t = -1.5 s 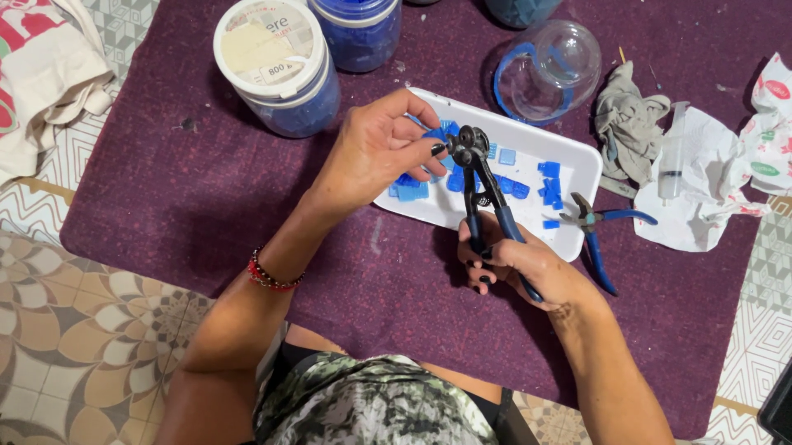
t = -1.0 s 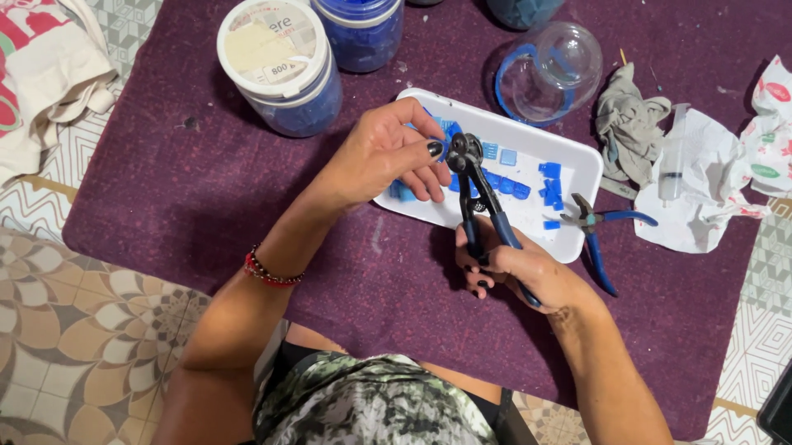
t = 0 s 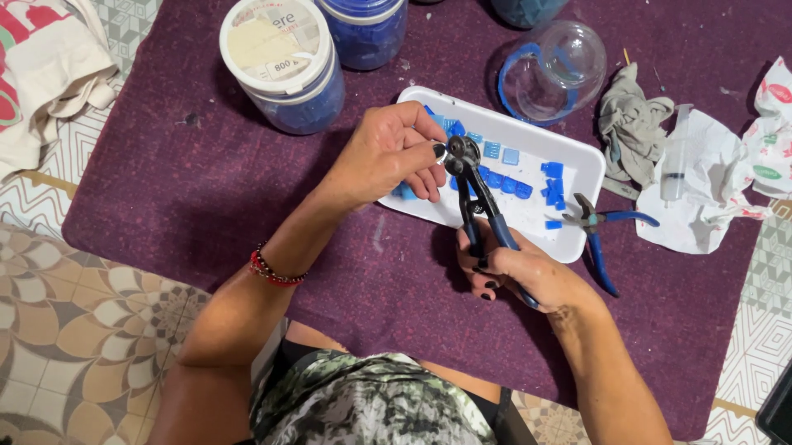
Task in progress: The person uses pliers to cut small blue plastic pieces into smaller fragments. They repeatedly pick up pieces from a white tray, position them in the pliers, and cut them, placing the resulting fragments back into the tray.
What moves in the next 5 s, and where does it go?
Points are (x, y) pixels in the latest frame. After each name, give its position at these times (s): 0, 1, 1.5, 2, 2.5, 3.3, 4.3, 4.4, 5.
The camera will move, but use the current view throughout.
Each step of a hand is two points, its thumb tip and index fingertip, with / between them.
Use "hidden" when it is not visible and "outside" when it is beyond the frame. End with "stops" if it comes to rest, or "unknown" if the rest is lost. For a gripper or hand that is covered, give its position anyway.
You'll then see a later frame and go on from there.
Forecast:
black wheeled tile nippers with blue handles: (485, 195) (486, 195) (484, 196) (486, 195) (483, 194) (483, 192) (481, 195) (481, 194) (501, 188)
small blue tile piece: (443, 152) (444, 148) (442, 149) (445, 147) (446, 146) (446, 145) (444, 150) (444, 150) (442, 135)
left hand: (442, 151)/(448, 142) (438, 145)/(448, 136) (437, 147)/(447, 138) (439, 143)/(450, 134) (443, 142)/(446, 135) (440, 141)/(448, 133) (439, 143)/(452, 135) (439, 144)/(452, 135) (442, 138)/(445, 120)
right hand: (483, 271)/(466, 255) (485, 268)/(459, 251) (481, 273)/(456, 254) (482, 271)/(448, 250) (477, 273)/(451, 254) (469, 261)/(449, 247) (473, 268)/(451, 250) (477, 269)/(451, 250) (494, 266)/(461, 238)

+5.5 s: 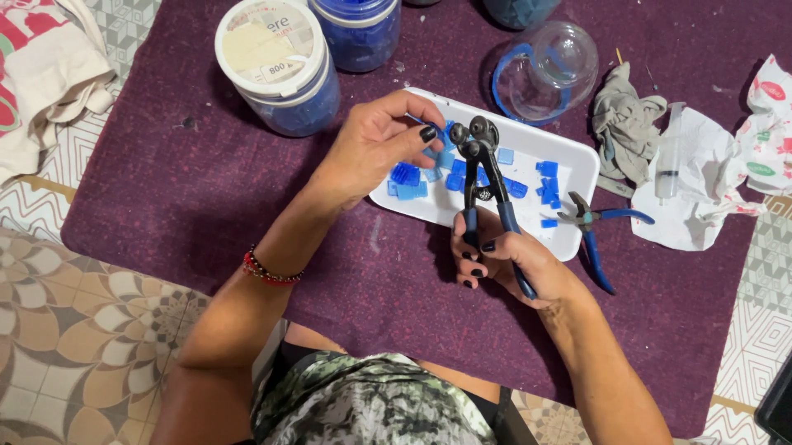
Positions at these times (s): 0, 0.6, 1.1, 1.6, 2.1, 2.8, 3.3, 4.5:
black wheeled tile nippers with blue handles: (497, 185) (482, 192) (478, 193) (476, 194) stops
small blue tile piece: (443, 135) (445, 144) (441, 146) (440, 148) stops
left hand: (435, 130)/(441, 119) (441, 144)/(439, 131) (440, 146)/(441, 134) (438, 146)/(441, 135) (433, 150)/(439, 138) stops
right hand: (486, 258)/(457, 235) (474, 267)/(452, 247) (472, 269)/(448, 249) (466, 261)/(445, 246) (467, 267)/(444, 249) (462, 265)/(441, 246) (460, 263)/(445, 250) (464, 271)/(441, 251)

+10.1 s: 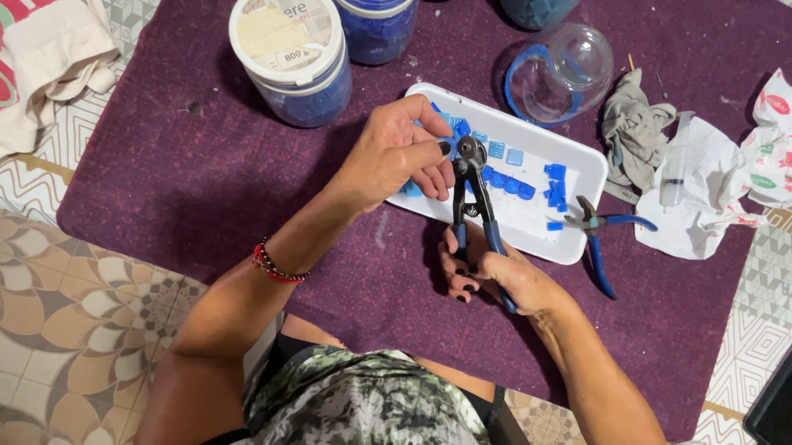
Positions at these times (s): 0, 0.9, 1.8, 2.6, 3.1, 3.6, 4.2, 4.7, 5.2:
right hand: (464, 271)/(448, 255) (471, 278)/(442, 251) (470, 270)/(445, 253) (480, 282)/(442, 251) (478, 287)/(439, 253) stops

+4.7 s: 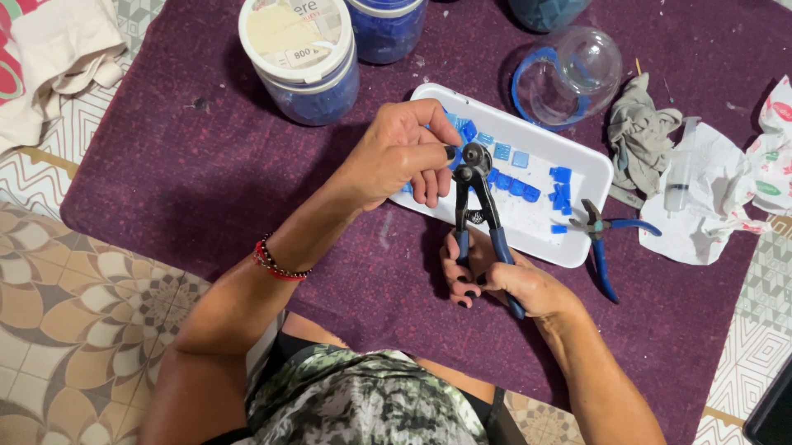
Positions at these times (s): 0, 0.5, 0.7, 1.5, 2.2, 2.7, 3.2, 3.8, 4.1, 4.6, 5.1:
black wheeled tile nippers with blue handles: (489, 205) (489, 204) (488, 203) (498, 197) (513, 188) (508, 190) (495, 199) stops
small blue tile piece: (457, 156) (457, 155) (457, 154) (461, 146) (461, 137) (463, 140) (461, 146) stops
left hand: (444, 161)/(462, 145) (445, 160)/(461, 143) (445, 160)/(461, 143) (457, 151)/(471, 131) (460, 142)/(468, 123) (460, 145)/(462, 135) stops
right hand: (482, 293)/(441, 257) (481, 294)/(441, 256) (476, 294)/(437, 258) (484, 282)/(455, 246) (499, 273)/(467, 234) (494, 276)/(460, 236) (477, 286)/(446, 249) (476, 283)/(444, 247) (472, 278)/(446, 245) (462, 272)/(448, 248) (479, 278)/(449, 247)

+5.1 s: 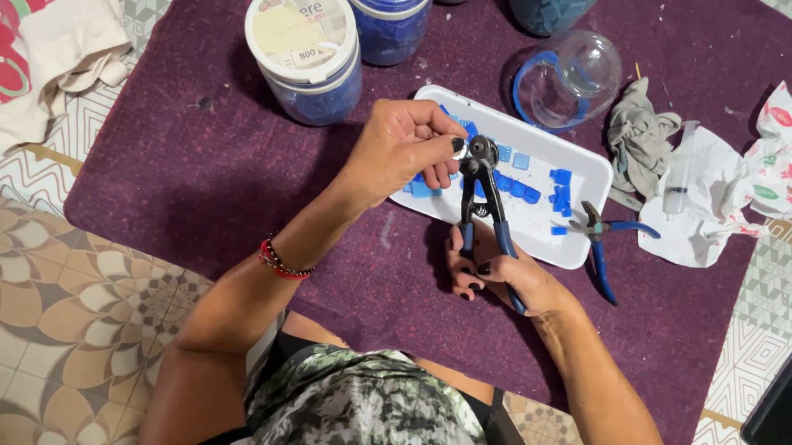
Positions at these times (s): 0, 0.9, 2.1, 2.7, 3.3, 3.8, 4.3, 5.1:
black wheeled tile nippers with blue handles: (494, 199) (494, 200) (493, 202) (509, 188) (499, 197) (497, 199) stops
left hand: (457, 144)/(466, 134) (458, 148)/(467, 136) (454, 151)/(466, 138) (447, 139)/(470, 116) (455, 148)/(468, 131) (455, 150)/(466, 132) stops
right hand: (480, 278)/(451, 247) (483, 280)/(455, 249) (481, 285)/(448, 253) (499, 270)/(463, 236) (489, 282)/(457, 246) (483, 282)/(448, 249) (475, 282)/(443, 247) (485, 282)/(450, 249)

